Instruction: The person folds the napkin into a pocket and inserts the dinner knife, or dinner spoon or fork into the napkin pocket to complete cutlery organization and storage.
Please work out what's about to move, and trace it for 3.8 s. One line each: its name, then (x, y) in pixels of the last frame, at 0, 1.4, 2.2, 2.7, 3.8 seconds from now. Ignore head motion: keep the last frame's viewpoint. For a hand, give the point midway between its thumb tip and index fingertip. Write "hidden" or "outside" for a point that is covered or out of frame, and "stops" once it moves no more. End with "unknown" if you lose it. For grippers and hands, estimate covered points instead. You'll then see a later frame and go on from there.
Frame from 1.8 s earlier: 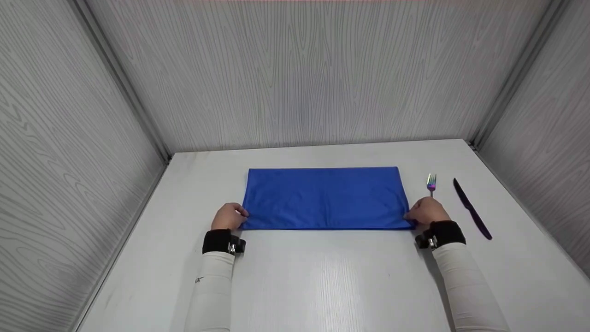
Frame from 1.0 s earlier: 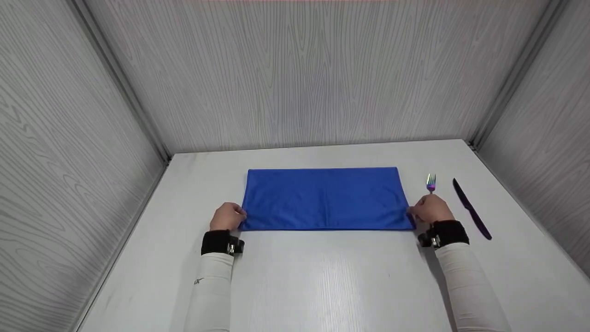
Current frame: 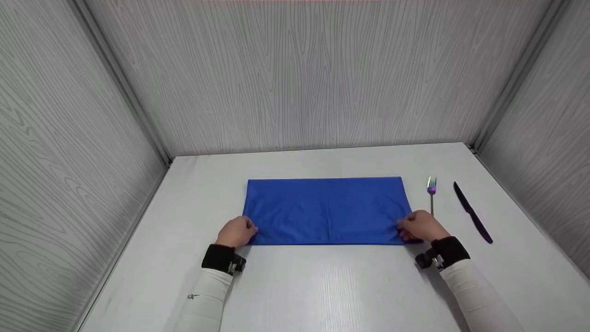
left hand: (250, 226) (256, 182) (249, 182) (233, 192) (237, 204)
right hand: (394, 222) (355, 178) (389, 175) (413, 185) (412, 209)

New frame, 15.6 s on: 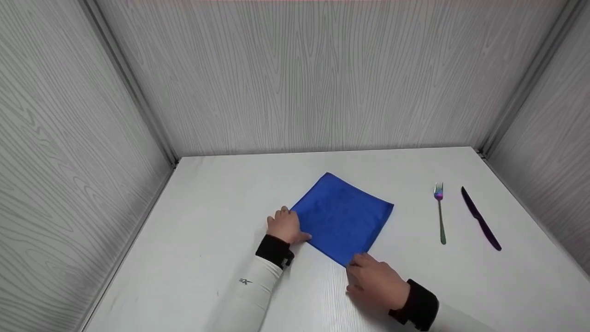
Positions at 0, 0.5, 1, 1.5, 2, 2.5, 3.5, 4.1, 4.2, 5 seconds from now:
left hand: (298, 222) (301, 227) (301, 226) (301, 226) (301, 227) (301, 226) (296, 217) (278, 208) stops
right hand: (345, 275) (343, 264) (380, 191) (381, 201) (372, 187) (331, 200) (325, 224) (320, 226) stops

